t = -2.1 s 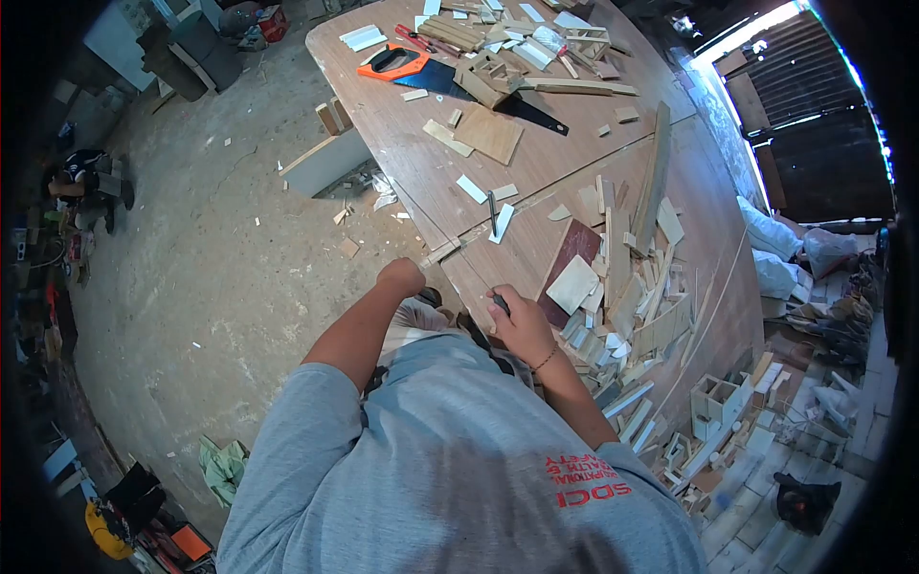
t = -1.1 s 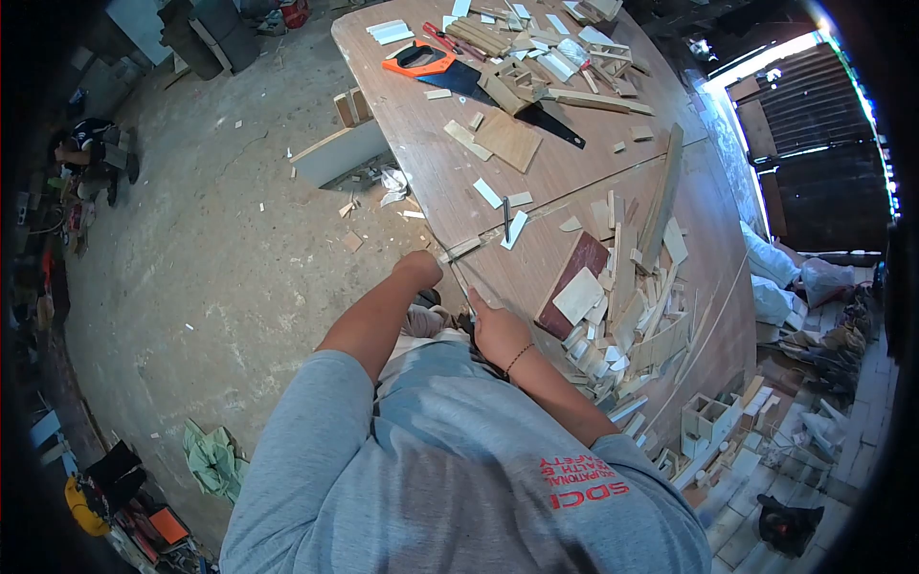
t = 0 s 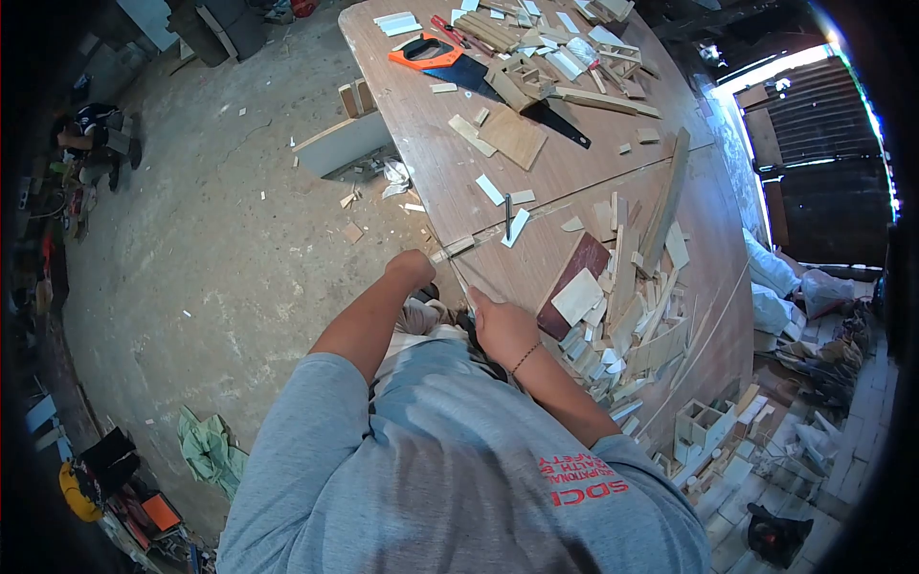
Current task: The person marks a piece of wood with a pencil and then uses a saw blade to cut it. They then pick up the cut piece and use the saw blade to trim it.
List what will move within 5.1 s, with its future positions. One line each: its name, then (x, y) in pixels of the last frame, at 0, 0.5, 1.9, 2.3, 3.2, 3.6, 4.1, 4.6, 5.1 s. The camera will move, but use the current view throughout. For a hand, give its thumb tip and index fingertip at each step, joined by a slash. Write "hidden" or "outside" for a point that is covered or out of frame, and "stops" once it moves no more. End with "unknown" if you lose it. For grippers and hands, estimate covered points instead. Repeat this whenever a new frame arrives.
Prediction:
thin saw blade with dark grip: (455, 268) (450, 271) (451, 266) (450, 265) (438, 247) (435, 241) (440, 251) (428, 239) (449, 274)
right hand: (481, 315)/(477, 288) (469, 317)/(465, 292) (474, 305)/(466, 282) (466, 303)/(458, 282) (462, 298)/(461, 280) (457, 278)/(451, 263) (463, 284)/(454, 270) (456, 277)/(447, 254) (477, 318)/(466, 293)

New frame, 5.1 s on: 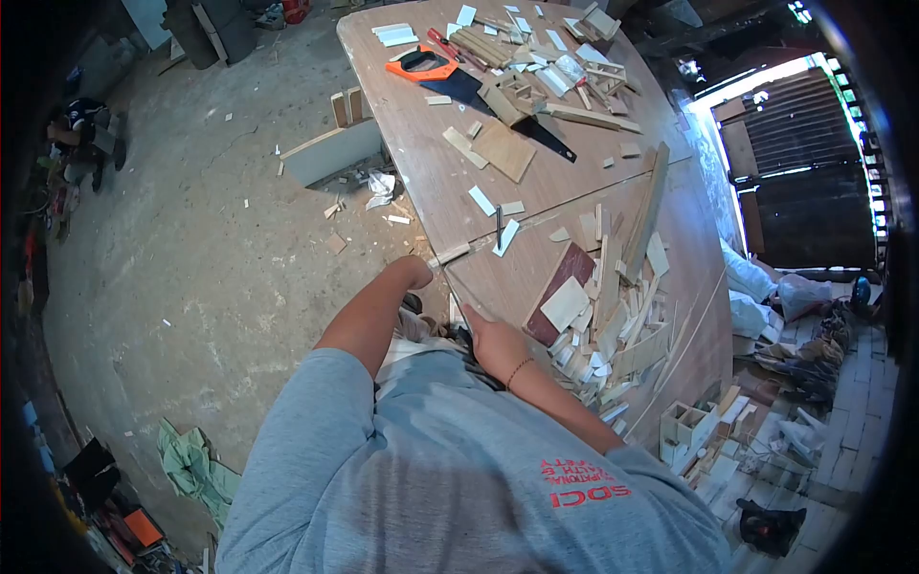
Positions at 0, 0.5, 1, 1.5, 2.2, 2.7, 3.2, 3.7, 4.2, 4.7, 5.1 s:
narrow wood strip with a white face: (444, 258) (444, 258) (443, 257) (445, 258) (448, 278) (424, 256) (429, 233) (440, 210) (441, 207) (443, 251) (440, 261)
thin saw blade with dark grip: (447, 281) (451, 281) (456, 289) (453, 287) (478, 318) (502, 298) (504, 280) (504, 276) (572, 242) (516, 241) (473, 250)
left hand: (423, 278)/(419, 279) (425, 278)/(418, 282) (429, 287)/(417, 291) (428, 287)/(419, 289) (438, 305)/(425, 308) (438, 262)/(420, 271) (443, 245)/(429, 255) (440, 225)/(422, 223) (452, 207)/(442, 220) (447, 263)/(435, 262) (435, 278)/(428, 265)
right hand: (475, 323)/(463, 300) (478, 334)/(470, 308) (482, 338)/(473, 312) (478, 337)/(467, 312) (512, 373)/(506, 346) (538, 345)/(545, 338) (541, 337)/(545, 331) (534, 341)/(539, 336) (568, 326)/(567, 326) (527, 316)/(523, 314) (496, 315)/(497, 312)

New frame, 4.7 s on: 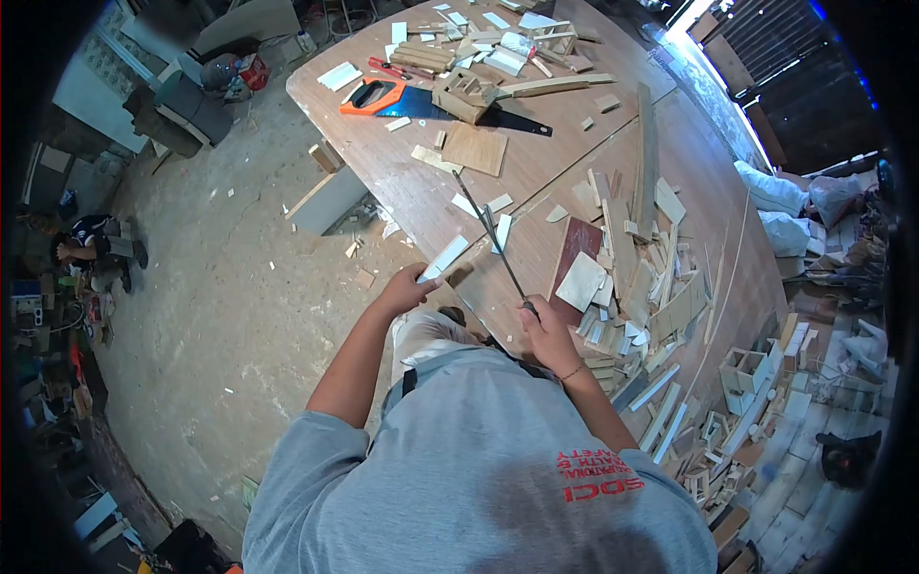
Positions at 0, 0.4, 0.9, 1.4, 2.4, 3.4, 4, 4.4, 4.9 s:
thin saw blade with dark grip: (494, 240) (458, 260) (430, 269) (425, 263) (437, 274) (457, 297) (448, 290) (447, 287) (434, 271)
left hand: (441, 279)/(432, 280) (441, 293)/(434, 283) (439, 292)/(430, 294) (438, 292)/(430, 294) (439, 299)/(434, 303) stops
right hand: (524, 311)/(523, 309) (496, 317)/(499, 313) (462, 312)/(450, 283) (456, 303)/(441, 275) (451, 298)/(458, 292) (470, 327)/(478, 322) (463, 314)/(470, 311) (461, 313)/(469, 310) (448, 296)/(456, 294)

